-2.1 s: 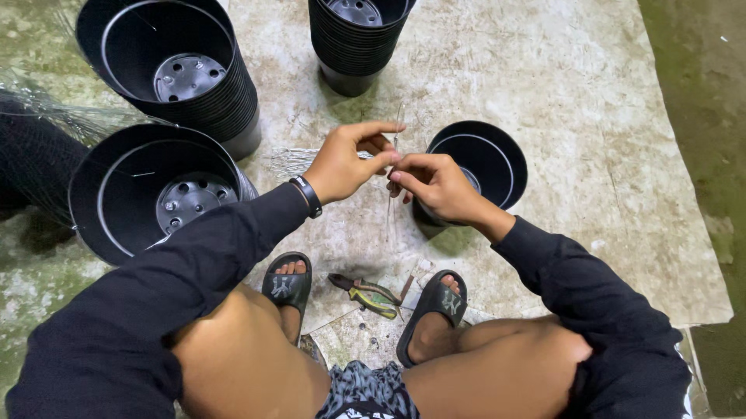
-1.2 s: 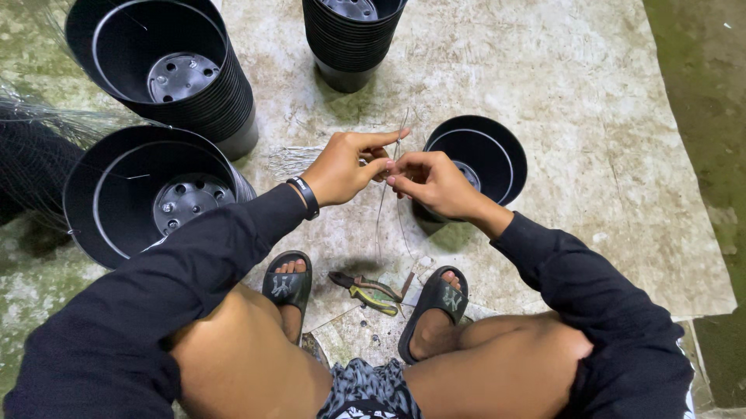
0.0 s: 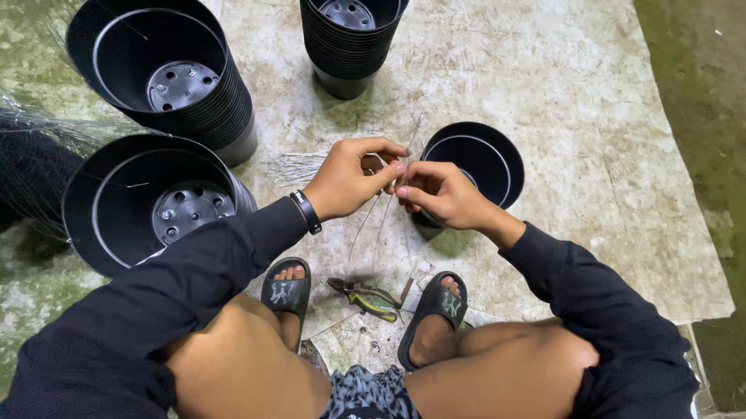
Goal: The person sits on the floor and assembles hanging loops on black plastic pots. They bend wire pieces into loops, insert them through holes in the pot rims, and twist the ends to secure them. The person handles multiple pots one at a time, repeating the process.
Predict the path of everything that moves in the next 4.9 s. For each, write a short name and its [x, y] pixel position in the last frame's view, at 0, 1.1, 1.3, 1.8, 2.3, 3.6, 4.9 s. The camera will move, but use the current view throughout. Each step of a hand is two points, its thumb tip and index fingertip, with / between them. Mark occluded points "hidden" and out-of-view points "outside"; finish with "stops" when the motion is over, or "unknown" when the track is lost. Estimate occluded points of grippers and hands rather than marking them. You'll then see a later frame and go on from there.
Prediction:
three-strand wire hanger: [394, 184] [399, 194] [404, 189] [457, 151] [378, 187] [310, 163] [315, 141]
left hand: [400, 167]/[405, 155] [395, 193]/[391, 184] [386, 189]/[385, 181] [345, 179]/[348, 167] [371, 177]/[376, 168] [295, 123]/[304, 128] [300, 106]/[304, 105]
right hand: [401, 190]/[399, 194] [404, 188]/[409, 194] [405, 180]/[404, 185] [466, 141]/[462, 149] [402, 179]/[397, 187] [432, 220]/[438, 236] [405, 234]/[405, 241]

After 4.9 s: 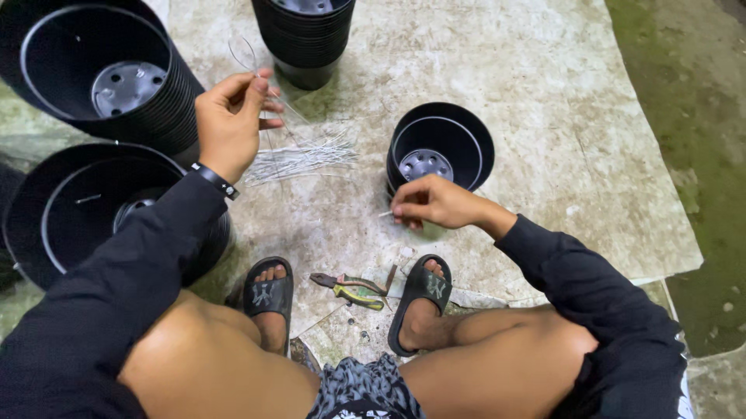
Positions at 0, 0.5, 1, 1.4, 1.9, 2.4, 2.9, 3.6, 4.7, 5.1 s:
black plastic pot: [441, 152] [432, 159] [429, 156] [422, 130] [359, 205] [364, 222] [364, 222] [364, 222] [355, 221] [353, 218]
three-strand wire hanger: [286, 116] [479, 34] [508, 49] [533, 16] [509, 5] [534, 2] [389, 18] [395, 8] [348, 43] [344, 36]
left hand: [264, 75]/[268, 76] [390, 214]/[407, 195] [410, 191]/[405, 193] [433, 189]/[436, 185] [409, 290]/[404, 291] [366, 222]/[364, 198] [266, 101]/[293, 98] [269, 99]/[277, 98] [289, 124]/[296, 131] [290, 123]/[296, 133]
right hand: [397, 212]/[397, 219] [474, 111]/[470, 114] [491, 114]/[487, 118] [517, 36]/[510, 43] [485, 62]/[480, 66] [496, 114]/[492, 118] [494, 138]/[488, 141] [487, 160]/[477, 158] [454, 206]/[450, 202] [452, 205]/[447, 201]

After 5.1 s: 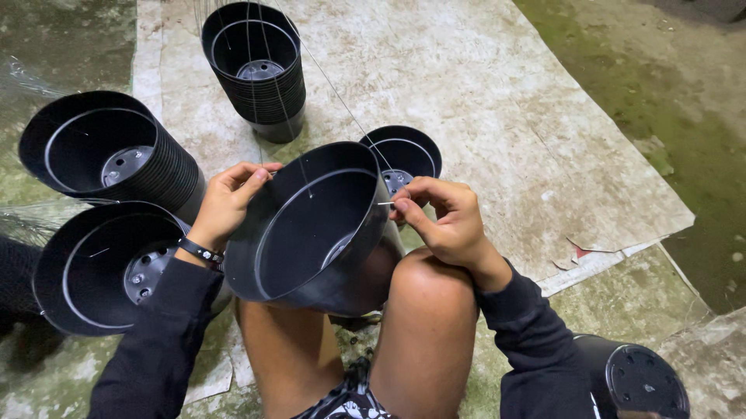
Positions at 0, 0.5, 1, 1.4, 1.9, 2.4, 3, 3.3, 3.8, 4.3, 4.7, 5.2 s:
black plastic pot: [312, 228] [316, 223] [306, 225] [307, 229] [305, 234] [305, 237] [307, 236] [296, 235] [294, 224] [347, 266] [357, 262] [352, 260]
three-strand wire hanger: [286, 93] [277, 82] [327, 51] [342, 69] [339, 73] [327, 78] [318, 71] [318, 70] [237, 88] [301, 127] [318, 130] [313, 127]
left hand: [263, 172]/[271, 180] [264, 176]/[272, 173] [249, 188]/[254, 187] [261, 195]/[261, 195] [265, 199]/[265, 199] [269, 192]/[271, 193] [264, 189]/[266, 190] [247, 185]/[249, 185] [213, 170]/[211, 170] [285, 200]/[280, 202] [311, 220]/[306, 220] [306, 223]/[300, 224]
right hand: [400, 204]/[395, 201] [397, 188]/[395, 186] [389, 159]/[382, 152] [378, 155]/[377, 153] [370, 164]/[372, 156] [357, 187]/[366, 164] [359, 170]/[366, 159] [348, 158]/[369, 131] [253, 261]/[247, 249] [405, 235]/[404, 215] [416, 239]/[416, 220] [410, 239]/[410, 221]

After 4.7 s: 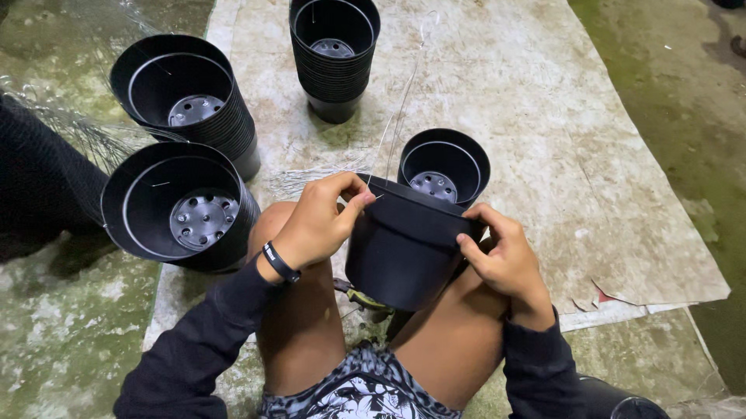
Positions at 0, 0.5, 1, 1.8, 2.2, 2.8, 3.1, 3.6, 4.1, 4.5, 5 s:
black plastic pot: [408, 243] [403, 241] [406, 238] [408, 233] [403, 234] [374, 220] [372, 221] [374, 219] [375, 217] [365, 216] [366, 219]
three-strand wire hanger: [396, 114] [392, 111] [412, 110] [424, 106] [384, 103] [360, 96] [358, 93] [355, 91] [343, 99] [351, 92] [353, 100]
left hand: [371, 195]/[366, 196] [367, 198]/[359, 198] [368, 193]/[358, 191] [382, 188]/[373, 186] [371, 219]/[367, 204] [379, 218]/[371, 209] [379, 221]/[371, 212] [374, 225]/[362, 227] [380, 225]/[375, 221] stops
right hand: [460, 237]/[464, 220] [454, 236]/[457, 220] [450, 235]/[455, 219] [448, 237]/[452, 222] [451, 242]/[450, 225] [393, 232]/[398, 213] [390, 235]/[394, 217] [390, 241]/[393, 223] [395, 222]/[396, 210] [386, 194]/[389, 196] [388, 203]/[387, 203]

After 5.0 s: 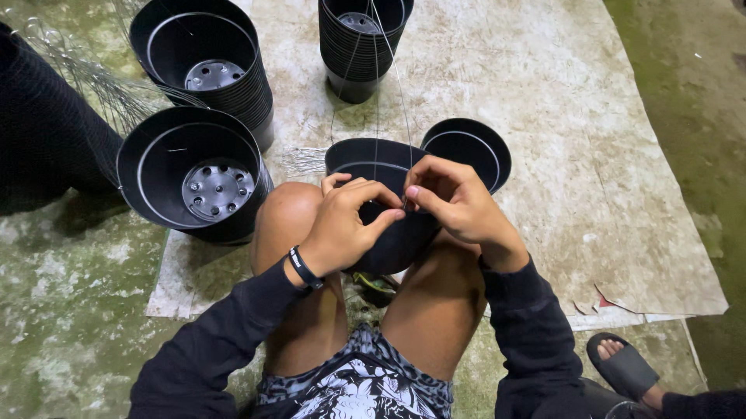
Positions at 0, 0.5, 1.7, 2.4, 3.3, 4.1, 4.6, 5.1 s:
black plastic pot: [385, 206] [385, 207] [399, 204] [483, 124] [418, 154] [424, 211] [394, 205] [398, 202]
three-strand wire hanger: [385, 81] [384, 80] [365, 80] [443, 64] [452, 32] [467, 68] [491, 85] [484, 88]
left hand: [398, 216]/[394, 211] [394, 217]/[403, 213] [402, 204]/[395, 203] [413, 132]/[401, 111] [356, 120]/[356, 105] [396, 188]/[379, 176] [424, 220]/[415, 202] [417, 204]/[417, 197]
right hand: [409, 192]/[408, 192] [402, 180]/[405, 182] [429, 230]/[434, 218] [433, 176]/[436, 181] [466, 178]/[477, 178] [545, 160]/[555, 140] [429, 191]/[426, 188] [429, 187]/[427, 190]

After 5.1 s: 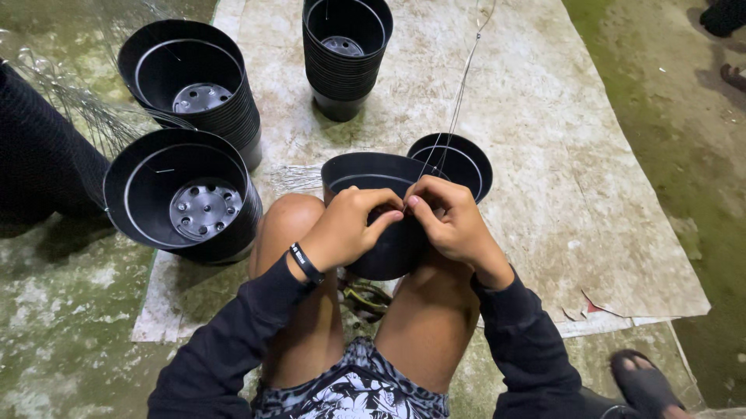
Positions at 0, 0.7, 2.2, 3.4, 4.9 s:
black plastic pot: [382, 215] [381, 215] [385, 216] [426, 80] [359, 244]
three-strand wire hanger: [458, 105] [431, 104] [433, 107] [362, 87] [335, 119]
left hand: [400, 217]/[401, 209] [396, 226]/[398, 218] [403, 228]/[394, 220] [378, 125]/[378, 132] [99, 74]/[84, 71]
right hand: [411, 199]/[409, 202] [398, 195]/[402, 203] [421, 241]/[429, 234] [392, 151]/[395, 152] [394, 254]/[362, 204]

